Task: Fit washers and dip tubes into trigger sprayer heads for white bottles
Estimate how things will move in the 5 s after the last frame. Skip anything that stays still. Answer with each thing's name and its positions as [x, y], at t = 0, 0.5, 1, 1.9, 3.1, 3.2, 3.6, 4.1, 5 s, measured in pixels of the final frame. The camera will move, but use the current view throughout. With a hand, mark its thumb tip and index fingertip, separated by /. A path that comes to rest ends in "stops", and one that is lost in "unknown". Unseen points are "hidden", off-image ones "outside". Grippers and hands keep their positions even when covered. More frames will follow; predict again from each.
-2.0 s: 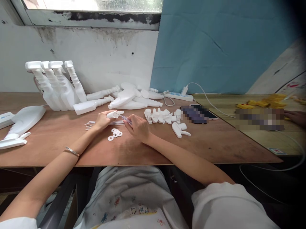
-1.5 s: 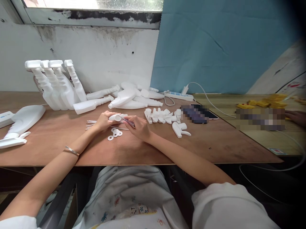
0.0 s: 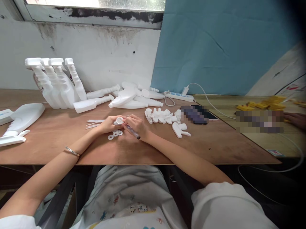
small clear-handled screwdriver: [131, 131] [132, 128] [137, 121] [137, 117] [140, 117] [140, 117] [140, 115] [139, 117] [136, 121]
left hand: [126, 127]/[127, 121] [125, 126]/[125, 124] [125, 127]/[125, 125] [124, 127]/[124, 124] [124, 127]/[125, 125] [124, 127]/[125, 124] [125, 128]/[127, 122] [125, 125]/[127, 121] [123, 121]/[126, 113]
right hand: [124, 123]/[126, 127] [124, 123]/[128, 126] [125, 120]/[129, 122] [125, 118]/[130, 120] [126, 119]/[131, 121] [126, 119]/[131, 121] [129, 112]/[132, 120] [132, 111]/[134, 119] [129, 118]/[123, 120]

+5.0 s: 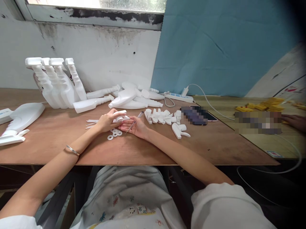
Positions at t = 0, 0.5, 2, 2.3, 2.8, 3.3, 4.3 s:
small clear-handled screwdriver: [135, 122] [136, 121] [135, 123] [135, 123] [132, 124] [132, 126] [122, 129]
left hand: [123, 121]/[126, 114] [121, 123]/[126, 117] [121, 123]/[124, 117] [121, 122]/[123, 117] [118, 118]/[122, 115] [120, 117]/[122, 112] [119, 114]/[121, 115]
right hand: [129, 118]/[123, 120] [129, 118]/[124, 119] [129, 118]/[123, 120] [128, 118]/[123, 121] [123, 124]/[119, 127] [123, 124]/[124, 124] [123, 122]/[124, 121]

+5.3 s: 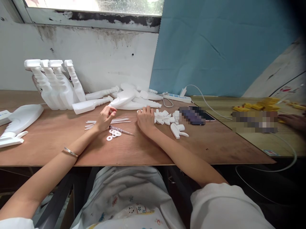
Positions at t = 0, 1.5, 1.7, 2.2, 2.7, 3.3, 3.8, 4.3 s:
white plastic spray bottle: [25, 118] [25, 118] [25, 118] [25, 118] [18, 98] [126, 109] [121, 114] hidden
white trigger sprayer head with dip tube: [11, 140] [11, 140] [11, 140] [11, 140] [16, 134] [82, 102] [75, 106] hidden
left hand: [115, 112]/[116, 112] [115, 112]/[116, 113] [101, 108]/[99, 106] [36, 125]/[3, 119] [37, 118]/[15, 114] [99, 107]/[102, 106] [97, 112]/[97, 112] unknown
right hand: [142, 115]/[140, 115] [133, 118]/[134, 117] [125, 125]/[126, 125] [124, 125]/[126, 127] [123, 125]/[124, 126] [133, 110]/[142, 100] [127, 121]/[136, 109] [127, 120]/[134, 103]

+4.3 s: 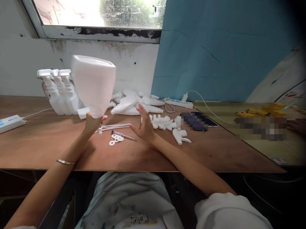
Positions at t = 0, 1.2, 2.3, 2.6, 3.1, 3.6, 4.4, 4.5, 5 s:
white plastic spray bottle: hidden [100, 93] [113, 99] [114, 100] [112, 99] [113, 100] [111, 98] [112, 100] [76, 99]
white trigger sprayer head with dip tube: hidden [123, 136] [123, 143] [124, 144] [124, 141] [126, 141] stops
right hand: [129, 125]/[137, 109] [124, 130]/[123, 126] [120, 139]/[122, 135] [120, 139]/[120, 134] [123, 134]/[122, 130] [122, 127]/[122, 128] [122, 129]/[124, 128] [123, 128]/[125, 130] [123, 127]/[123, 133]

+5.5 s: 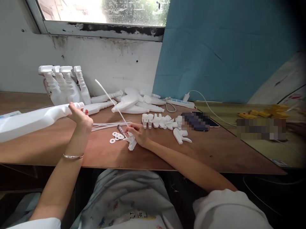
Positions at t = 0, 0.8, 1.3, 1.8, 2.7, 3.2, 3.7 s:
white plastic spray bottle: [29, 122] [101, 90] [100, 95] [109, 103] [109, 106] stops
left hand: [72, 103]/[72, 105] [107, 111]/[102, 107] [110, 109]/[107, 110] [107, 109]/[107, 110] [107, 108]/[108, 109] [110, 112]/[110, 113] [110, 112]/[110, 113]
right hand: [127, 128]/[126, 133] [129, 126]/[127, 132] [126, 129]/[125, 135] [125, 130]/[124, 136] [124, 130]/[124, 136] [128, 126]/[126, 131] [132, 125]/[133, 123]

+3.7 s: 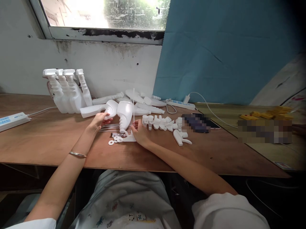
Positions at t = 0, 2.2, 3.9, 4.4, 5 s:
white plastic spray bottle: [110, 109] [129, 93] stops
white trigger sprayer head with dip tube: [130, 138] [137, 139] stops
white plastic spray bottle: [125, 113] [145, 93] [138, 98] [138, 101] [139, 106]
left hand: [111, 114]/[111, 114] [131, 94]/[131, 96] [131, 92]/[125, 91] [139, 107]/[135, 95] [129, 113]/[136, 100]
right hand: [132, 126]/[133, 124] [149, 90]/[149, 92] [145, 90]/[149, 89] [141, 93]/[143, 91] [132, 112]/[132, 113]

